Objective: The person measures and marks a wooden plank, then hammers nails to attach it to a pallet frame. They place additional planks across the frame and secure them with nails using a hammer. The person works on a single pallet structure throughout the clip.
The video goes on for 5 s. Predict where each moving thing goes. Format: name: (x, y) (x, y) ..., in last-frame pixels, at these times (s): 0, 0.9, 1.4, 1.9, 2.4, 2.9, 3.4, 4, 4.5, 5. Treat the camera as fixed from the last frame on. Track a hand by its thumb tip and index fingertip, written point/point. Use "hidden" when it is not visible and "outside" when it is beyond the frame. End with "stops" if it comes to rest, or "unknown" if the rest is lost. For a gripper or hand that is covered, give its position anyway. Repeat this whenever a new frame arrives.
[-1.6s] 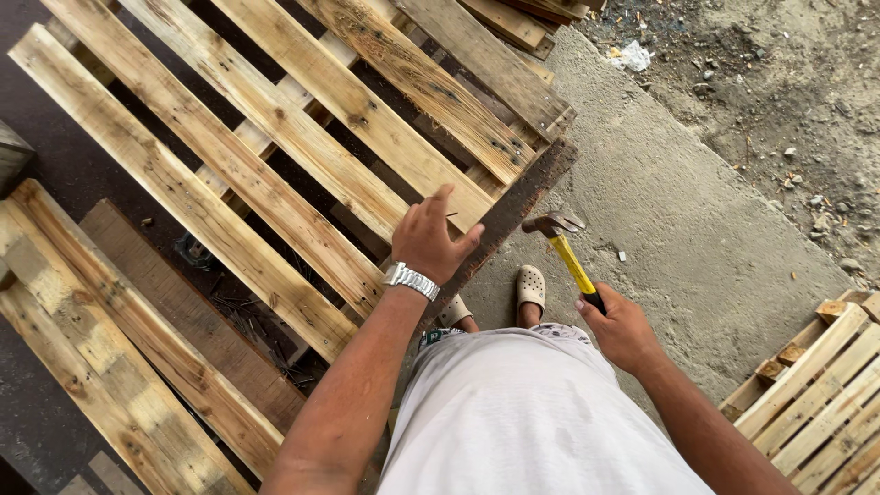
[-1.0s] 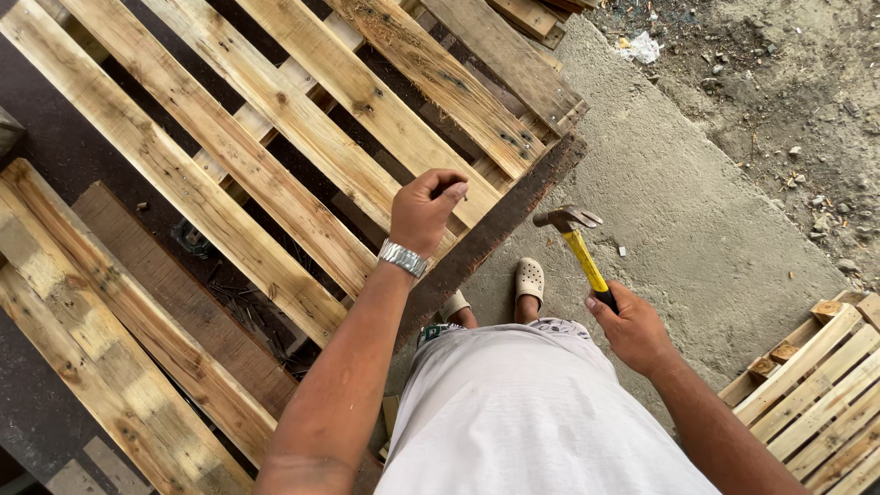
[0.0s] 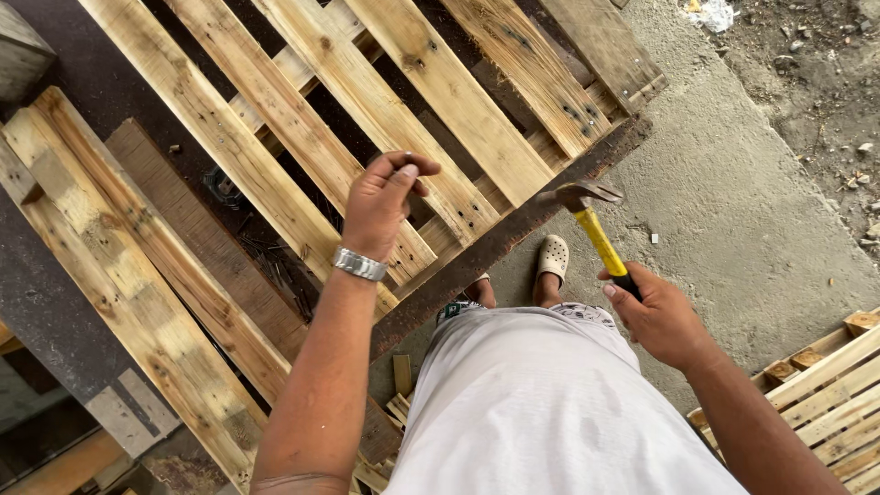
yellow-handled claw hammer: (600, 241) (611, 209) (609, 214) (603, 207) (606, 208) (630, 223) (648, 223) (615, 233) (590, 248) (770, 255)
metal nail: (417, 173) (486, 162) (528, 165) (530, 169) stops
left hand: (410, 166)/(421, 165) (488, 168)/(493, 172) (528, 173)/(527, 167) (530, 174)/(528, 170) (533, 178)/(534, 173) (534, 178)/(537, 173) (510, 152)/(516, 125) (509, 139)/(501, 109) (506, 140)/(499, 112) (510, 142)/(506, 111)
right hand: (607, 289)/(602, 286) (614, 248)/(602, 252) (612, 255)/(600, 257) (612, 257)/(616, 243) (622, 261)/(630, 238) (623, 259)/(633, 257) (644, 271)/(647, 259) (620, 278)/(621, 275) (605, 291)/(610, 290) (690, 296)/(701, 270)

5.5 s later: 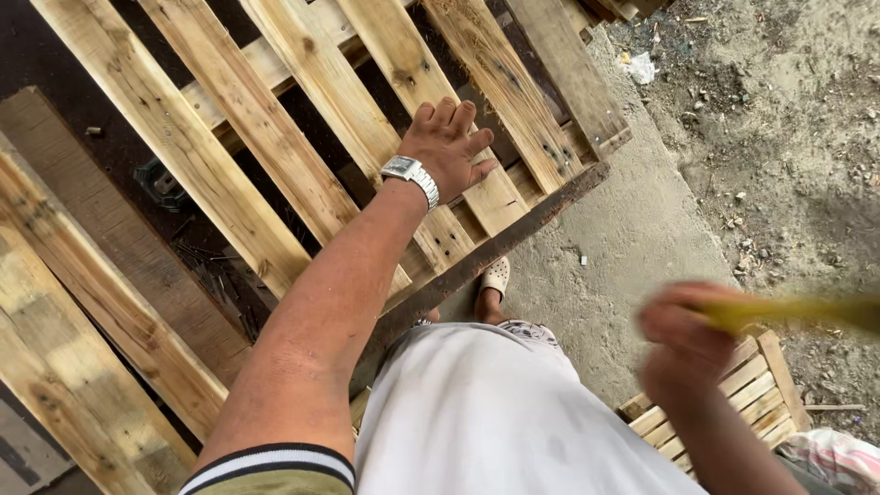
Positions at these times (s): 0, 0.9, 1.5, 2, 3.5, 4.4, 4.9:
yellow-handled claw hammer: (784, 313) (566, 245) (568, 284) (567, 305) (518, 260) (538, 288) (539, 284)
metal nail: hidden hidden hidden (394, 297) (450, 231) (455, 239) (455, 239)
left hand: (486, 170)/(487, 138) (497, 169)/(493, 134) (368, 155)/(379, 150) (381, 298)/(384, 286) (447, 226)/(445, 225) (435, 208)/(411, 143) (439, 212)/(418, 150)
right hand: (654, 291)/(643, 285) (587, 294)/(596, 298) (573, 329)/(578, 330) (580, 341)/(584, 344) (533, 298)/(538, 285) (541, 336)/(542, 326) (533, 335)/(528, 328)

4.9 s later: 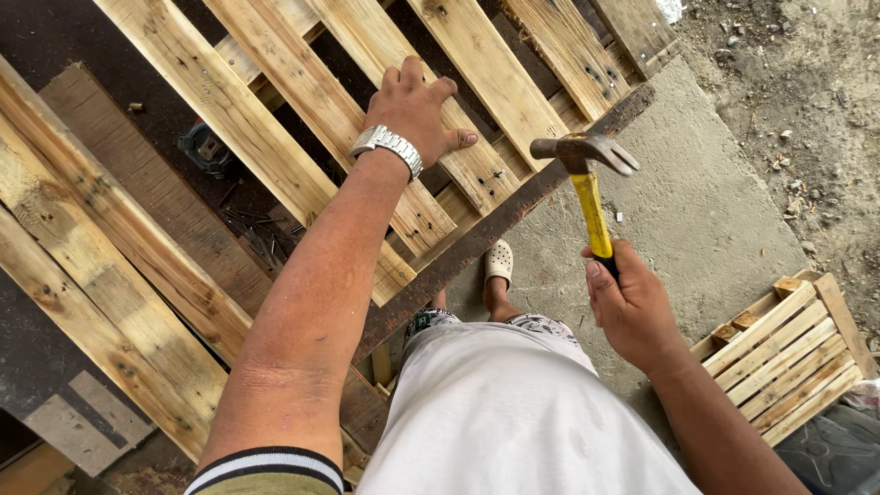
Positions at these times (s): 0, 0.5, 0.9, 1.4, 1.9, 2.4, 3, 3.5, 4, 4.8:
yellow-handled claw hammer: (591, 210) (579, 211) (562, 223) (594, 198) (800, 357) (547, 208) (528, 210) (537, 213) stops
left hand: (479, 149)/(451, 88) (478, 151)/(449, 91) (479, 148)/(451, 86) (479, 146)/(454, 77) (477, 146)/(449, 90) (477, 134)/(453, 77) (389, 174)/(426, 122) (391, 228)/(416, 161) (394, 233)/(417, 164) (341, 216)/(340, 202)
right hand: (589, 263)/(582, 259) (594, 268)/(591, 271) (578, 266)/(584, 272) (600, 249)/(602, 255) (592, 258)/(592, 259) (573, 260)/(585, 263) (546, 253)/(552, 250) (537, 248)/(550, 252) stops

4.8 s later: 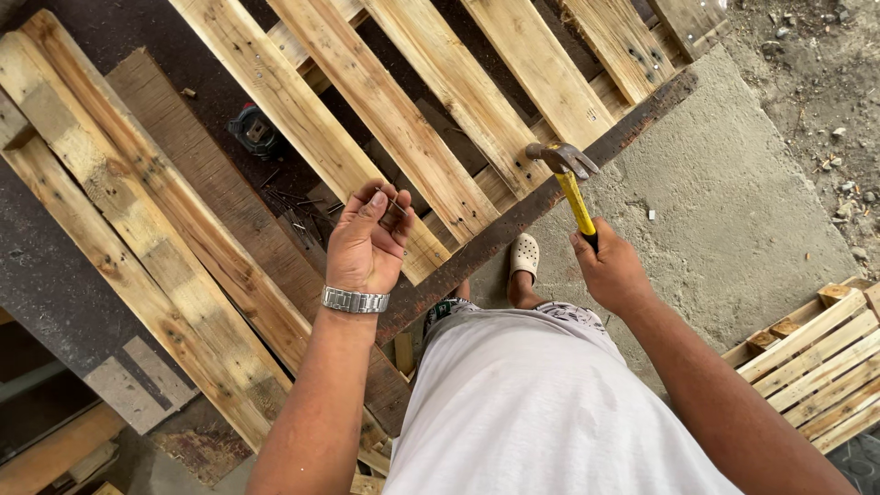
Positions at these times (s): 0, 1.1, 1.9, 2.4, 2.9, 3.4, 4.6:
yellow-handled claw hammer: (576, 202) (571, 230) (565, 246) (556, 238) (558, 242) (569, 237) (540, 274)
metal nail: (392, 201) (428, 268) (478, 201) (477, 196) (479, 198) (481, 202) (477, 208)
left hand: (380, 198)/(378, 184) (425, 259)/(442, 261) (482, 208)/(478, 201) (480, 202)/(476, 195) (485, 204)/(482, 199) (481, 209)/(480, 201) (458, 200)/(477, 164)
right hand: (574, 238)/(584, 248) (573, 265)/(581, 273) (573, 284)/(581, 289) (568, 277)/(576, 284) (571, 276)/(578, 280) (581, 279)/(587, 268) (575, 302)/(578, 286)

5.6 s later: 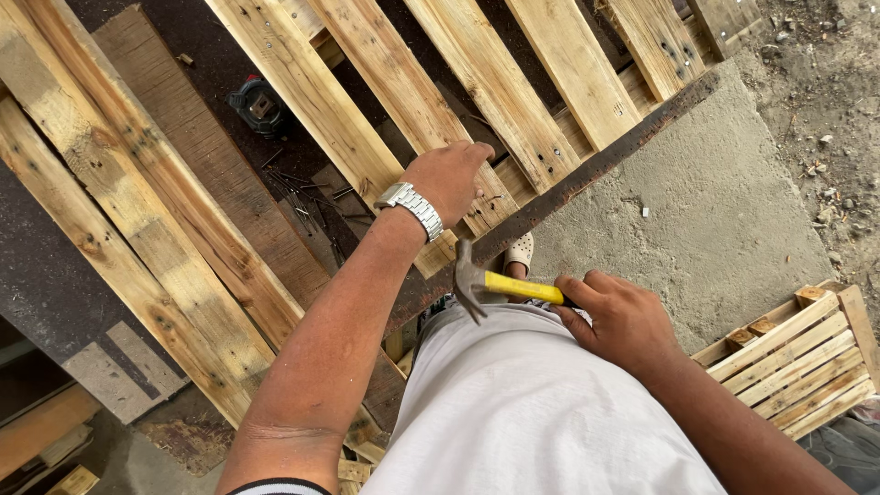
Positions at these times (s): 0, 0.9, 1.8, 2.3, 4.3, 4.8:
yellow-handled claw hammer: (520, 287) (672, 272) (571, 229) (823, 357) (723, 265) hidden
left hand: (478, 194)/(483, 156) (466, 175)/(476, 123) (461, 163)/(480, 116) (454, 166)/(473, 120) (314, 265)/(306, 256) (312, 268)/(304, 280)
right hand: (559, 311)/(561, 282) (621, 284)/(614, 270) (595, 277)/(602, 286) (607, 260)/(611, 245) (697, 277)/(704, 277) unknown

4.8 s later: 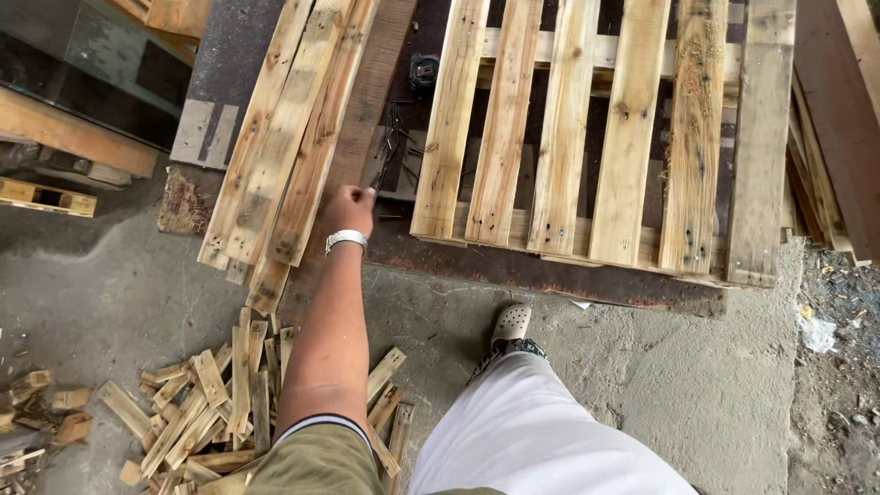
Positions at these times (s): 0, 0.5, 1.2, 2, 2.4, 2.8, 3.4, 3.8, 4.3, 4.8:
yellow-handled claw hammer: hidden hidden (851, 424) outside outside outside outside outside outside outside
metal nail: hidden (366, 192) (422, 185) hidden hidden hidden hidden hidden hidden hidden
pale wooden plank with a dark knot: (631, 110) (631, 110) (631, 110) (631, 110) (653, 1) (631, 7) (630, 11) (645, 11) (645, 11) outside
rough wooden plank with dark stains: (694, 117) (694, 117) (694, 117) (694, 117) (694, 117) (694, 117) (694, 117) (696, 10) (701, 5) (690, 37)
left hand: (369, 180)/(357, 184) (382, 200)/(370, 197) (416, 180)/(428, 187) (706, 149)/(707, 150) (680, 32)/(633, 5) (658, 30)/(607, 8) (651, 39)/(595, 17) (730, 7)/(664, 4) (738, 2)/(675, 0) outside

